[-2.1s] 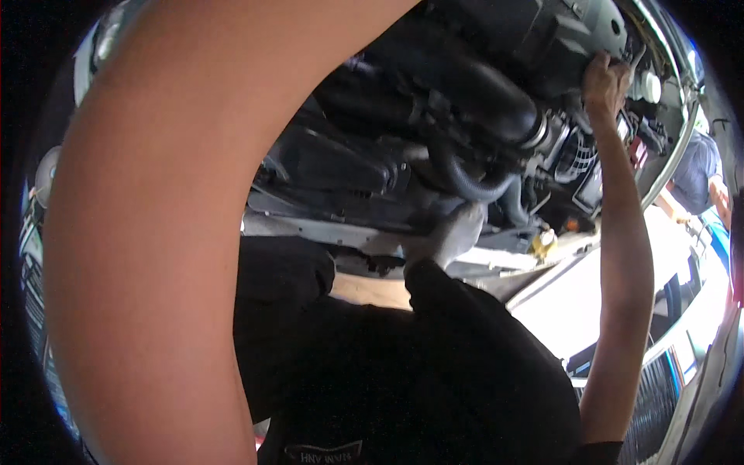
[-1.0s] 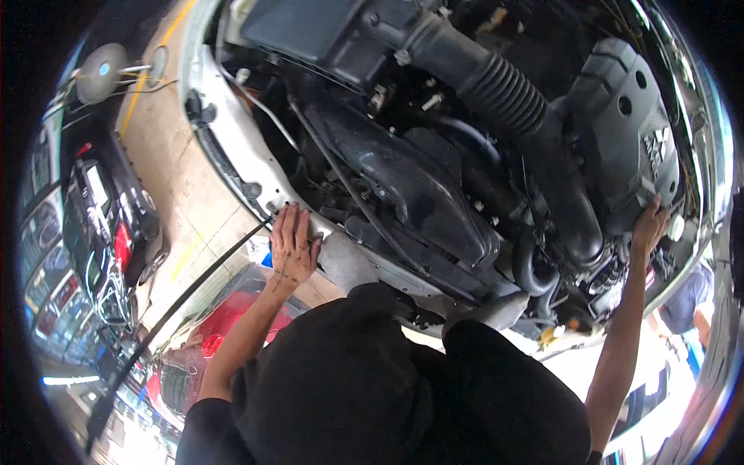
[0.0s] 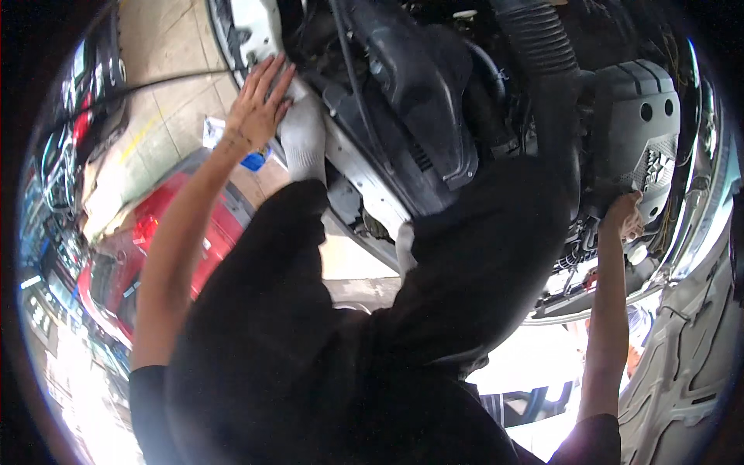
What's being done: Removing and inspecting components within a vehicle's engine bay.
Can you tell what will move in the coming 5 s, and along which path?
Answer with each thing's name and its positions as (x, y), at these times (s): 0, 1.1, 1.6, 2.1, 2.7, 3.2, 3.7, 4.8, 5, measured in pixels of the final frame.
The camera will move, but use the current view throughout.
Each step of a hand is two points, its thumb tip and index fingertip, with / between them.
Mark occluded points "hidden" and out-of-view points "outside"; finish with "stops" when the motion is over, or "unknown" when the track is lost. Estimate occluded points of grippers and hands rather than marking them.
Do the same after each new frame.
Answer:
left hand: (286, 101)/(291, 63) (318, 152)/(302, 123) (297, 323)/(305, 306) (319, 365)/(341, 358) (260, 273)/(265, 266) (218, 190)/(219, 191) (183, 188)/(187, 188) unknown
right hand: (639, 189)/(638, 223) (571, 141)/(564, 115) (424, 347)/(436, 293) (323, 353)/(348, 332) (276, 216)/(281, 202) (254, 127)/(262, 124) (214, 75)/(222, 72) (188, 79)/(191, 84) (174, 99)/(177, 100)

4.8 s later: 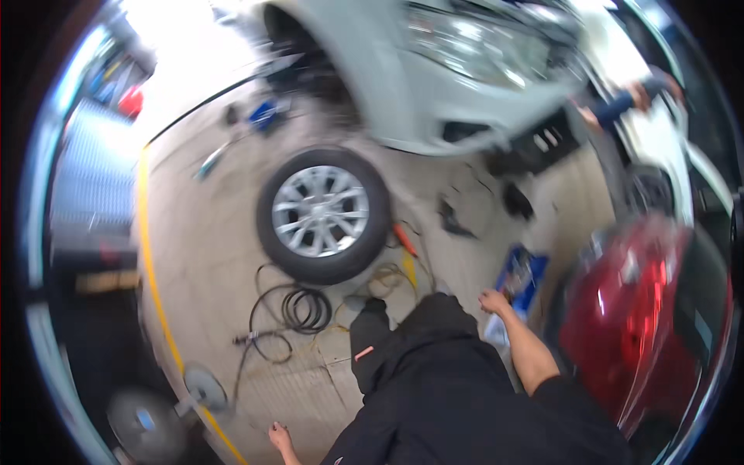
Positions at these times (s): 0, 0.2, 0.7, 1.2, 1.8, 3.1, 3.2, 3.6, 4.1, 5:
red-handled socket driver: hidden hidden hidden hidden (504, 317) (513, 334) (521, 323) (583, 218) (619, 124) (600, 47)
left hand: (282, 418)/(285, 422) (270, 366)/(274, 367) (297, 225)/(292, 236) (337, 374)/(331, 391) (369, 384)/(365, 397) (453, 322)/(443, 328) (457, 315)/(448, 321) (528, 180)/(525, 170) (549, 40)/(546, 25) (548, 56)/(542, 42)
right hand: (473, 299)/(477, 299) (485, 336)/(485, 335) (493, 341)/(488, 343) (510, 303)/(514, 305) (493, 327)/(494, 329) (513, 347)/(510, 350) (522, 335)/(520, 338) (578, 229)/(576, 231) (613, 127)/(615, 132) (614, 59)/(610, 57)

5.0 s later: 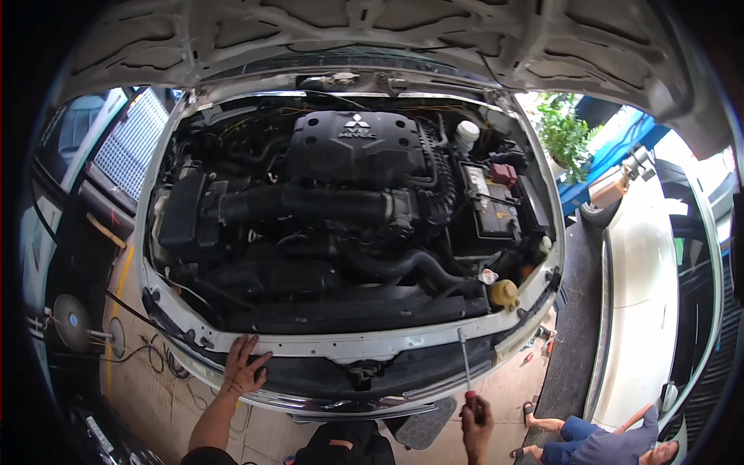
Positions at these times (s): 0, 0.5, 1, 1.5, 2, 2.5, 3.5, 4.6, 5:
red-handled socket driver: (467, 377) (486, 297) (359, 70) (316, 72) (305, 77) (309, 76) stops
left hand: (262, 373)/(268, 356) (283, 302)/(289, 283) (338, 135)/(320, 120) stops
right hand: (462, 411)/(470, 401) (496, 333)/(501, 323) (361, 75)/(360, 67) (325, 72)/(317, 72) (313, 76)/(308, 77) (309, 76)/(311, 65) (310, 73)/(323, 63) (310, 74)/(320, 63) (310, 75)/(317, 63)

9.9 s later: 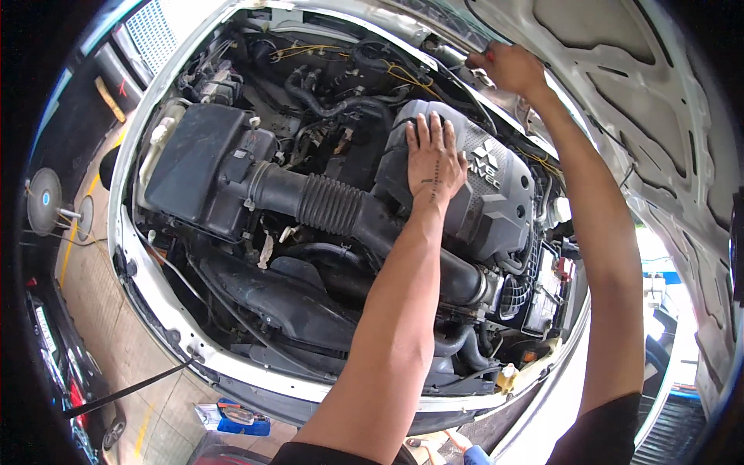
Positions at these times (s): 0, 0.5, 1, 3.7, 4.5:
red-handled socket driver: (482, 57) (466, 61) (470, 66) hidden (469, 36)
right hand: (474, 64)/(484, 56) (469, 65)/(478, 63) (458, 71)/(478, 68) (485, 42)/(489, 38) (455, 34)/(475, 28)

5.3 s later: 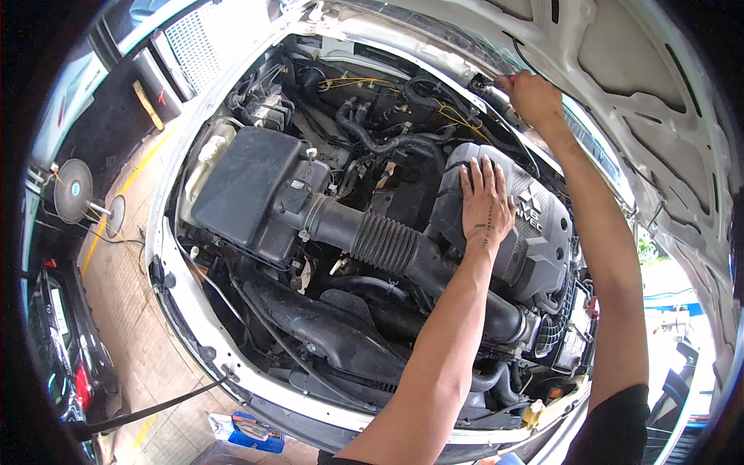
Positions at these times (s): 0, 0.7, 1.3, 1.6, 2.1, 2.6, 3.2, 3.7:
left hand: (509, 196)/(497, 162) (509, 197)/(496, 163) (511, 196)/(497, 163) (508, 195)/(496, 162) (509, 195)/(497, 162) (508, 196)/(495, 163) (508, 196)/(496, 163) (493, 188)/(484, 154)
right hand: (509, 86)/(515, 75) (499, 80)/(516, 75) (505, 80)/(515, 74) (507, 84)/(514, 78) (504, 83)/(513, 73) (499, 91)/(506, 79) (491, 123)/(518, 104) (517, 158)/(525, 156)

